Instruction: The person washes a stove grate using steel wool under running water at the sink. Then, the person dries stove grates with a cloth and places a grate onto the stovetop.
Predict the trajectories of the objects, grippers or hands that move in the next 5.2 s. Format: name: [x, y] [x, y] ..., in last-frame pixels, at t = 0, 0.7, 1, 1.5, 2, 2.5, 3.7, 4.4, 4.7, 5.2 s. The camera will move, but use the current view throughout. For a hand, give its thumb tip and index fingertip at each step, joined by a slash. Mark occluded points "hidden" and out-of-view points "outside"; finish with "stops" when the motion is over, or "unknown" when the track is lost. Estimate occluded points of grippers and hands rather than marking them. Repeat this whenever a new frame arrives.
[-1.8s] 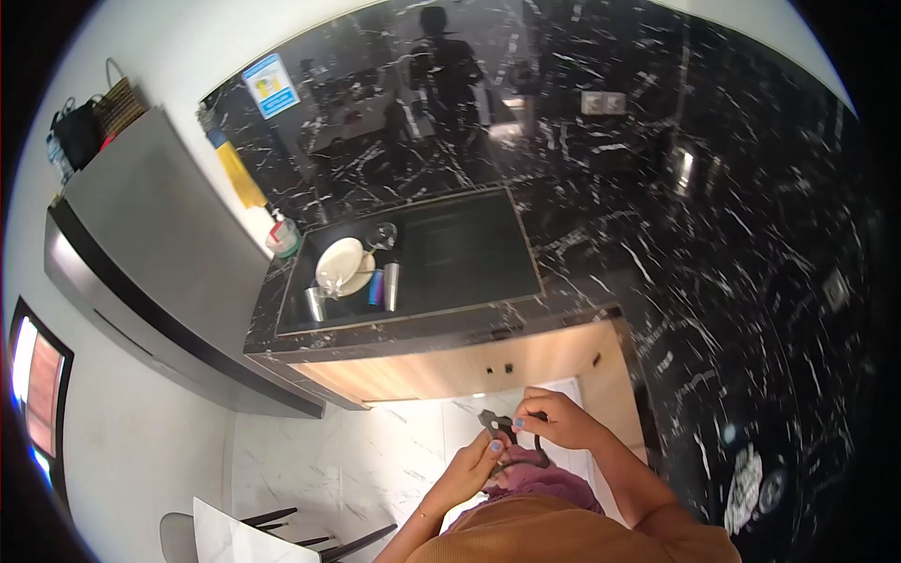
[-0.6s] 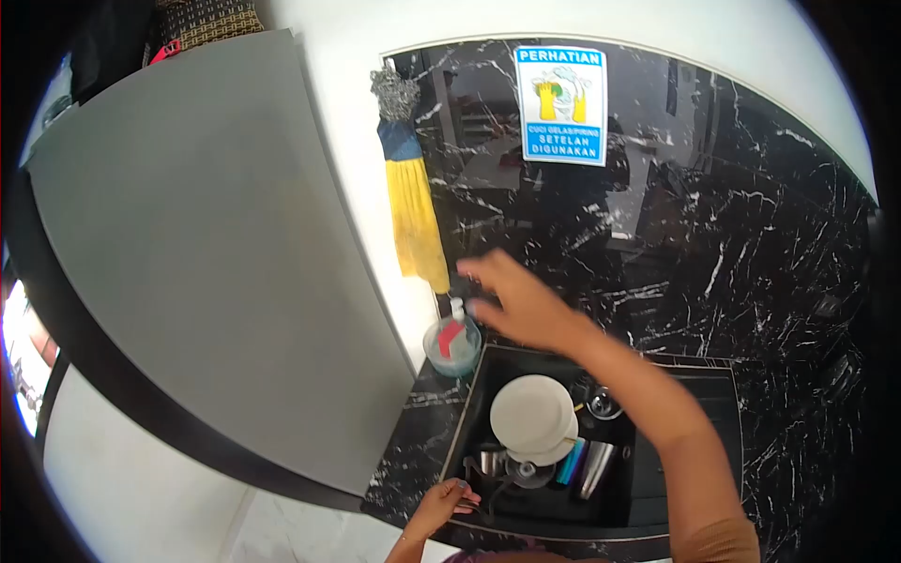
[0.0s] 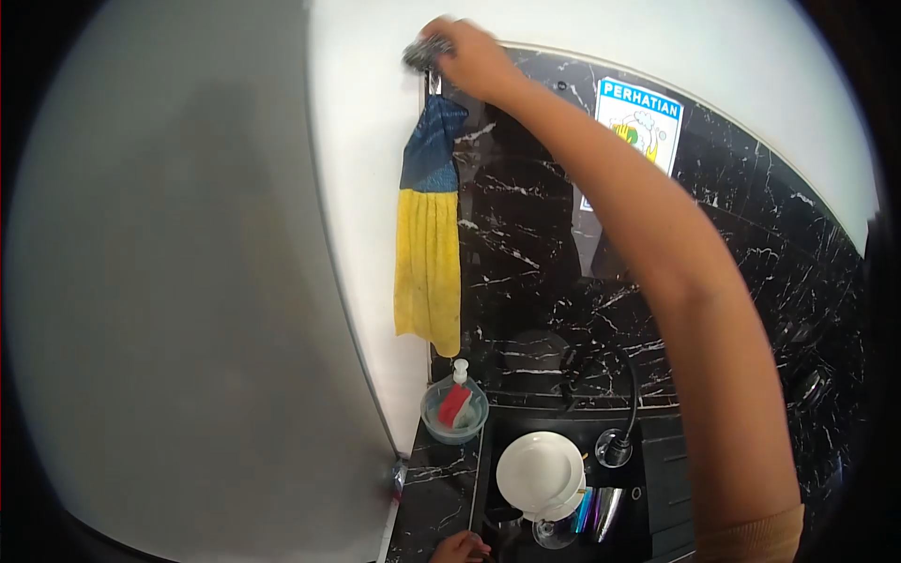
black metal stove grate: [504, 538] [485, 522] [477, 515] [495, 507] [494, 515] [480, 529] [465, 522] [479, 511] [492, 479] [509, 466]
steel wool scrubber: [425, 53] [450, 30] [461, 20] [478, 5] [591, 336] [450, 418] hidden [488, 503] [516, 488] [544, 496]
red sponge: [453, 405] [453, 405] [453, 405] [453, 405] [453, 405] [453, 405] [446, 405] [480, 471] [507, 458] [546, 469]

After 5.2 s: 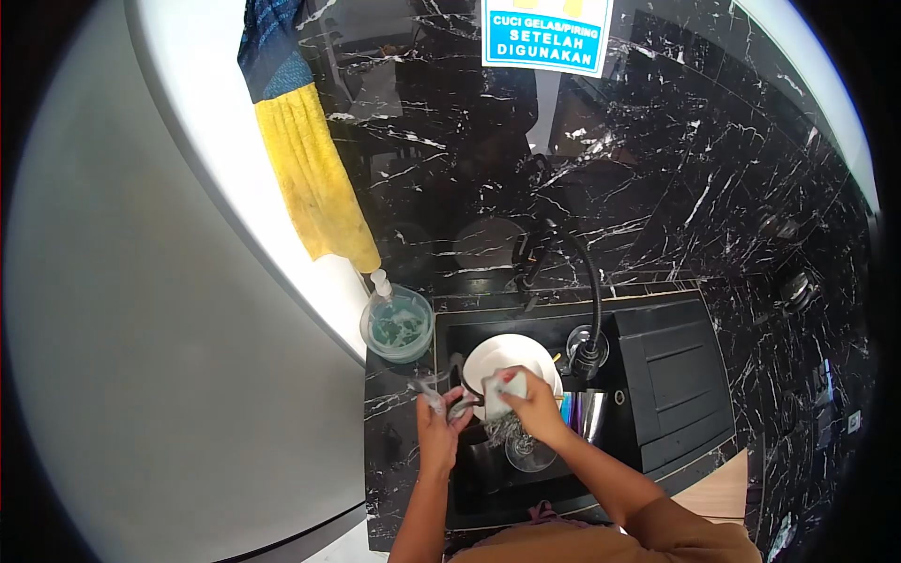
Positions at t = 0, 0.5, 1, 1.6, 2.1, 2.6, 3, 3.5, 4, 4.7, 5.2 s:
black metal stove grate: [458, 394] [470, 406] [435, 422] [464, 420] [514, 419] [527, 437] [533, 433] [520, 429] [554, 405] [554, 385] [542, 391]
steel wool scrubber: [503, 426] [506, 405] [436, 357] [467, 401] [542, 404] [565, 422] [561, 404] [577, 381] [536, 307] [581, 323] [550, 368]
red sponge: [503, 393] [490, 371] [417, 320] [397, 328] stops
left hand: [441, 396]/[449, 394] [464, 405]/[467, 393] [428, 426]/[426, 415] [466, 439]/[462, 407] [513, 430]/[517, 414] [519, 440]/[531, 443] [528, 438]/[534, 445] [501, 429]/[511, 437] [538, 401]/[549, 401] [548, 371]/[555, 371] [541, 371]/[547, 372]
right hand: [490, 403]/[490, 387] [498, 372]/[495, 352] [419, 322]/[427, 300] [474, 408]/[464, 391] [537, 428]/[547, 395] [565, 438]/[572, 411] [558, 421]/[566, 400] [568, 388]/[576, 369] [537, 310]/[531, 296] [573, 327]/[575, 311] [556, 372]/[563, 356]

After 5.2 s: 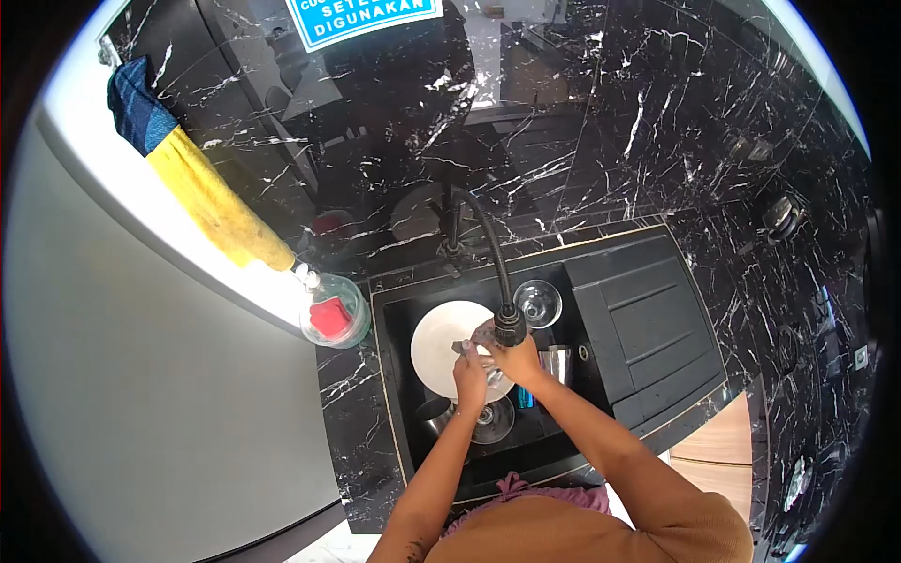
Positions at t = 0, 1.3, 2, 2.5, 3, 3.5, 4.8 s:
black metal stove grate: [479, 360] [468, 351] [474, 352] [471, 354] [470, 352] [468, 345] [436, 329]
left hand: [471, 340]/[485, 338] [459, 339]/[479, 352] [496, 367]/[489, 341] [490, 371]/[487, 343] [490, 371]/[483, 334] [486, 365]/[480, 330] [442, 330]/[432, 311]
right hand: [492, 338]/[496, 320] [480, 338]/[485, 327] [481, 340]/[485, 328] [476, 345]/[474, 334] [486, 338]/[491, 326] [484, 330]/[489, 318] [489, 332]/[492, 327]

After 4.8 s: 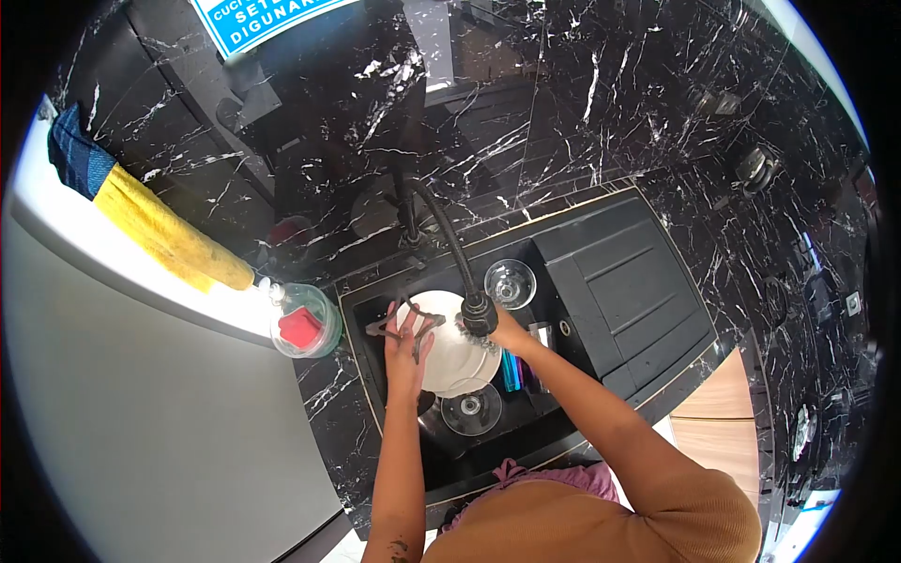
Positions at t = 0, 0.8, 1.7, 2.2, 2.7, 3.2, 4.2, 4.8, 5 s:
black metal stove grate: [405, 327] [474, 361] [471, 356] [478, 355] [477, 355] [468, 357] [464, 354] [468, 351] [475, 356]
steel wool scrubber: [472, 331] [517, 334] [476, 344] [477, 338] [478, 340] [467, 338] [463, 334] [514, 295] [516, 343]
left hand: [411, 327]/[399, 307] [426, 333]/[479, 328] [444, 327]/[471, 323] [450, 330]/[470, 326] [450, 326]/[472, 323] [441, 332]/[464, 326] [441, 334]/[465, 322] [428, 327]/[472, 316] [446, 330]/[471, 322]
right hand: [462, 321]/[465, 315] [492, 327]/[484, 325] [480, 348]/[472, 320] [480, 332]/[480, 312] [465, 336]/[473, 319] [463, 342]/[467, 324] [461, 339]/[465, 328] [505, 298]/[511, 289] [509, 331]/[512, 327]

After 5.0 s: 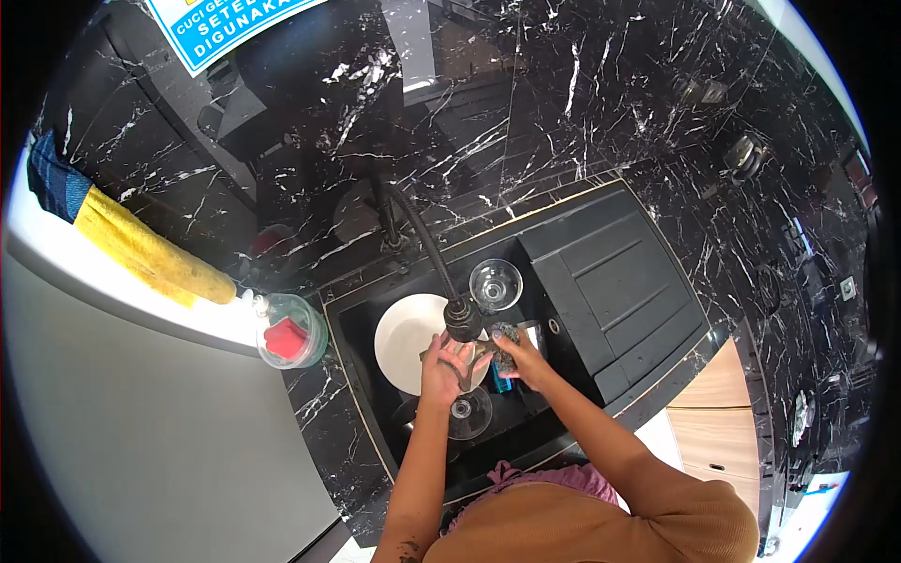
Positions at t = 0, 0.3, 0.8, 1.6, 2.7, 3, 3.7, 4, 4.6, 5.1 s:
black metal stove grate: [462, 360] [473, 357] [473, 361] [458, 368] [446, 350] [448, 356] [447, 356] [448, 358] [464, 363] [460, 366]
steel wool scrubber: [504, 345] [500, 348] [504, 345] [489, 344] [443, 342] [454, 342] [446, 343] [453, 341] [471, 339] [486, 338]
left hand: [431, 336]/[456, 326] [454, 335]/[453, 329] [454, 348]/[458, 340] [419, 321]/[487, 350] [423, 334]/[452, 324] [428, 336]/[457, 329] [427, 336]/[455, 324] [427, 336]/[458, 326] [439, 342]/[470, 336] [422, 341]/[461, 340]
right hand: [496, 334]/[499, 329] [498, 334]/[492, 329] [500, 334]/[492, 326] [476, 341]/[466, 323] [445, 348]/[451, 326] [451, 340]/[455, 317] [456, 348]/[457, 326] [455, 339]/[458, 323] [451, 334]/[456, 315] [475, 327]/[480, 319]

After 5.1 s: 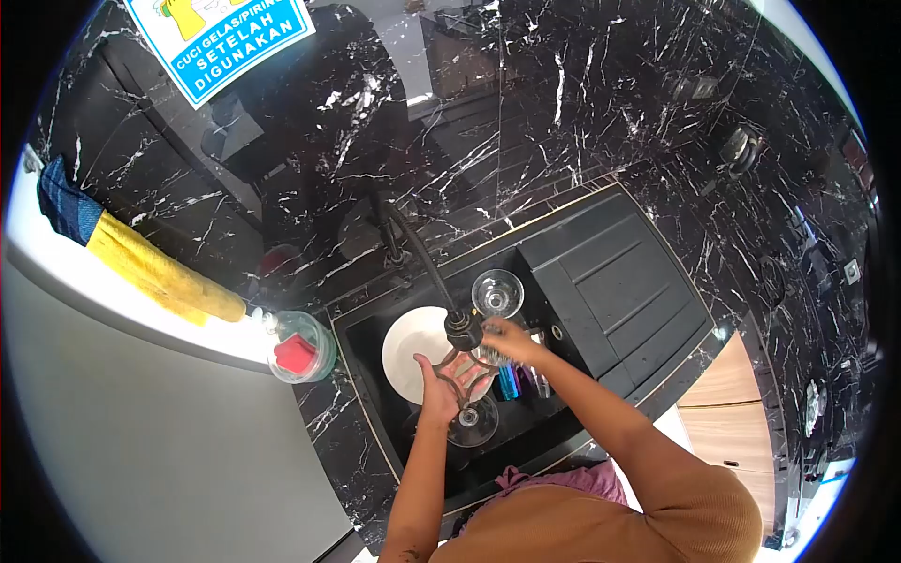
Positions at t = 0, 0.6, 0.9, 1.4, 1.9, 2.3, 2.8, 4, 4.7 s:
black metal stove grate: [465, 374] [467, 367] [458, 356] [455, 346] [463, 353] [442, 333] [461, 306] [469, 350] [498, 339]
steel wool scrubber: [489, 346] [498, 355] [512, 372] [489, 366] [496, 368] [488, 361] [495, 349] [510, 373] [532, 373]
left hand: [426, 352]/[465, 350] [468, 347]/[466, 341] [446, 334]/[452, 327] [453, 341]/[427, 327] [456, 344]/[432, 331] [460, 349]/[438, 337] [459, 332]/[457, 323] [465, 350]/[456, 341] [469, 349]/[467, 338]
right hand: [478, 337]/[482, 328] [492, 351]/[484, 343] [490, 351]/[489, 353] [476, 346]/[472, 347] [485, 346]/[480, 347] [484, 335]/[478, 330] [493, 319]/[487, 319] [509, 345]/[504, 345] [530, 346]/[526, 347]

